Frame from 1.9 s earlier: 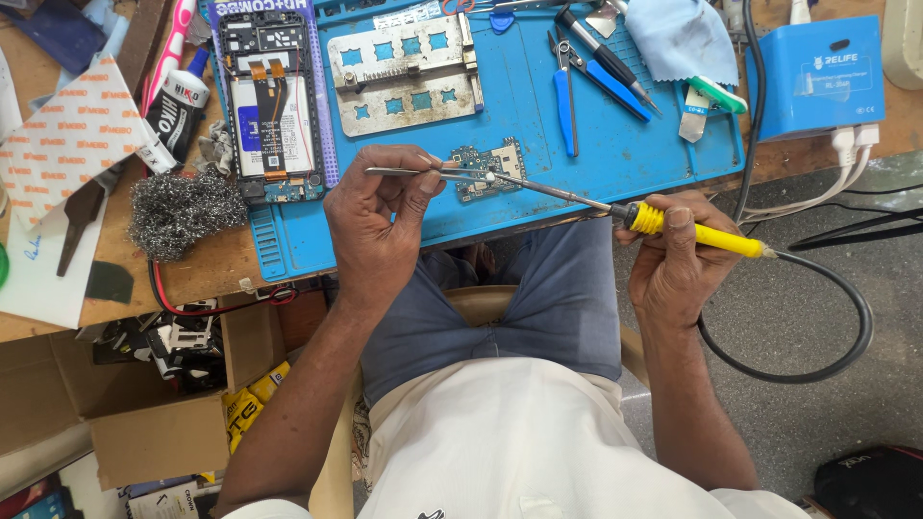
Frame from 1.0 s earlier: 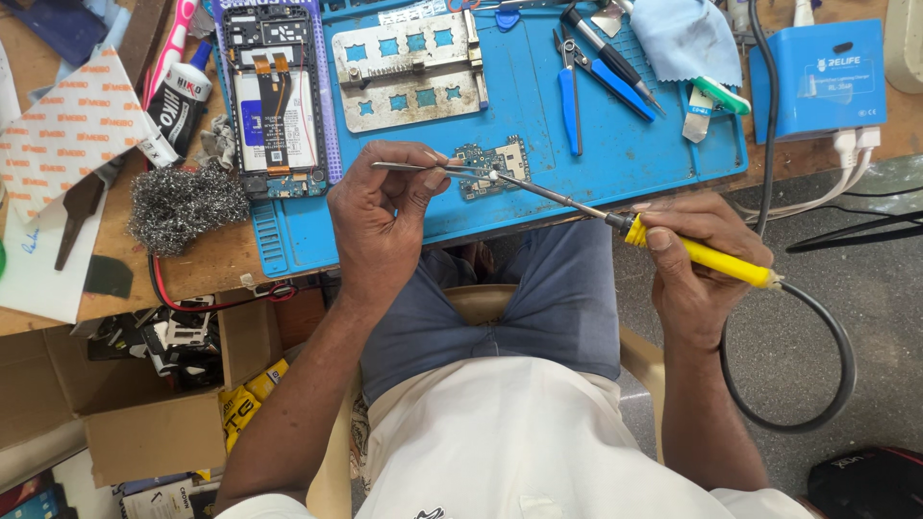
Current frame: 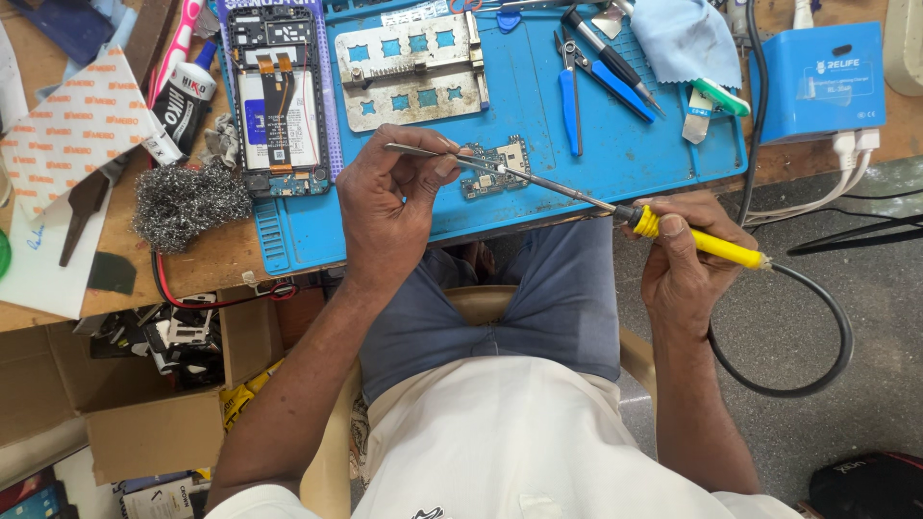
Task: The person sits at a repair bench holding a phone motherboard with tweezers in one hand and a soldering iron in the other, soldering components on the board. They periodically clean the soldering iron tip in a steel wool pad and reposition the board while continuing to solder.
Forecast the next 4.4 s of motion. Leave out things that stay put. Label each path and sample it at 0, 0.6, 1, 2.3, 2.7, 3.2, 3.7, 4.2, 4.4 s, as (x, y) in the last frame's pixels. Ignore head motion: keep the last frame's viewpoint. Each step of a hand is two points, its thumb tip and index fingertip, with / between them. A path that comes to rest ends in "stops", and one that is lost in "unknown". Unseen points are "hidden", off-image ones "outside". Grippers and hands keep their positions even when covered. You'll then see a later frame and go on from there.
left hand: (454, 161)/(446, 149) (453, 163)/(445, 151) (452, 163)/(444, 152) (449, 166)/(441, 154) (444, 161)/(437, 152) (441, 155)/(434, 146) stops

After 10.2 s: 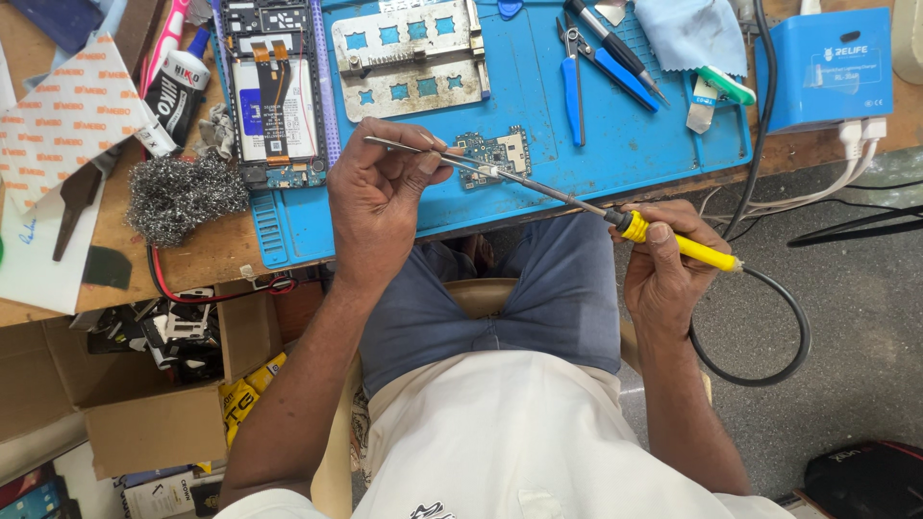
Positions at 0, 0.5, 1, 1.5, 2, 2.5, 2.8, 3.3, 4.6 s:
metal tweezers: (428, 153) (429, 152) (439, 146) (445, 147) (448, 148) (447, 146) (445, 145) (443, 143) (424, 140)
left hand: (437, 159)/(428, 147) (440, 156)/(432, 146) (451, 153)/(442, 141) (456, 154)/(450, 143) (456, 154)/(451, 142) (455, 152)/(450, 141) (452, 151)/(444, 139) (450, 149)/(442, 137) (434, 146)/(425, 134)

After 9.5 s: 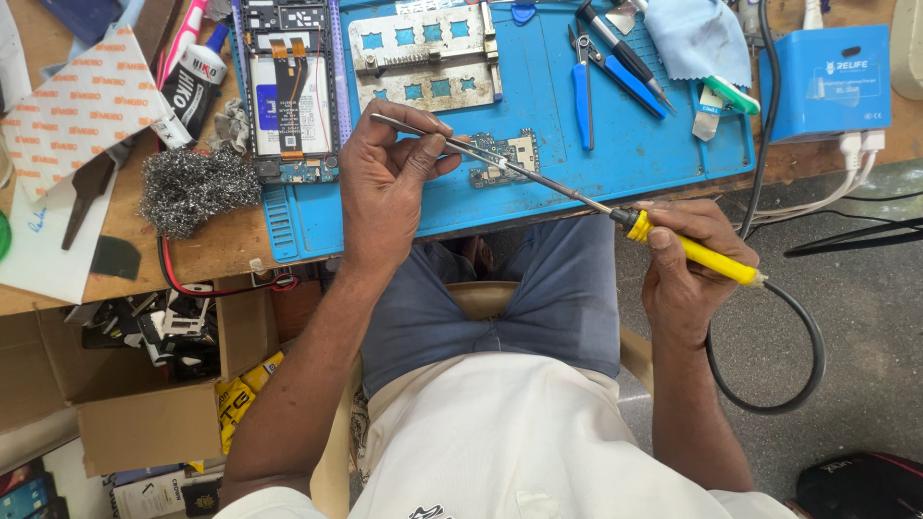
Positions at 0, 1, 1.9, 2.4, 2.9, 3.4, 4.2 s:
yellow-handled soldering iron: (639, 226) (650, 226) (642, 218) (658, 212) (648, 217) (641, 219) (638, 221)
right hand: (655, 232)/(662, 218) (666, 231)/(672, 217) (664, 219)/(659, 207) (690, 209)/(678, 201) (678, 213)/(668, 209) (664, 218)/(658, 207) (659, 224)/(664, 212)

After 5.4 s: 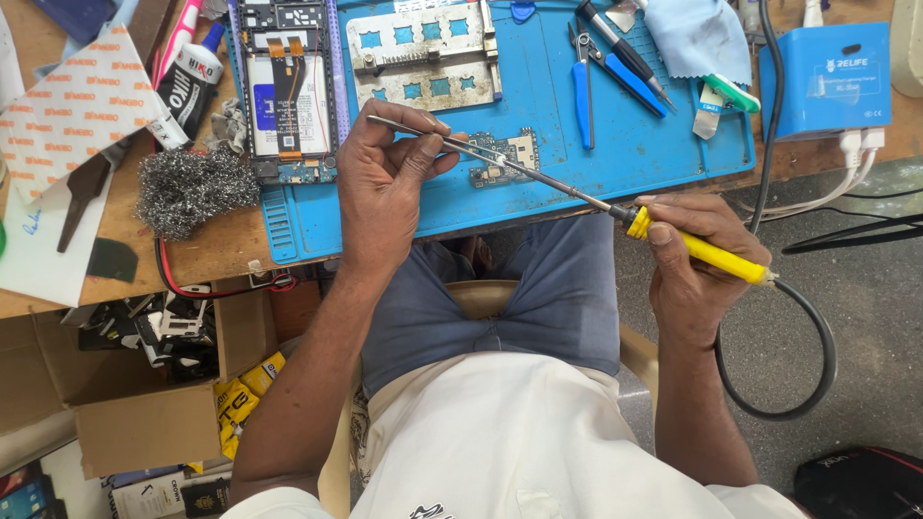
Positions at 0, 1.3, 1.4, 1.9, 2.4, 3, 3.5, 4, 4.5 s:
yellow-handled soldering iron: (640, 223) (631, 231) (629, 232) (626, 232) (624, 236) (622, 234) (620, 233) (619, 230) (619, 222)
left hand: (441, 140)/(431, 130) (430, 135)/(424, 120) (430, 134)/(423, 120) (429, 135)/(423, 120) (432, 135)/(426, 120) (429, 134)/(423, 119) (430, 134)/(421, 118) (431, 124)/(423, 111) (434, 120)/(426, 108)
right hand: (654, 225)/(662, 214) (638, 233)/(647, 223) (636, 234)/(647, 223) (630, 235)/(644, 224) (628, 241)/(643, 228) (626, 240)/(642, 224) (625, 239)/(640, 223) (622, 233)/(635, 222) (625, 226)/(637, 218)

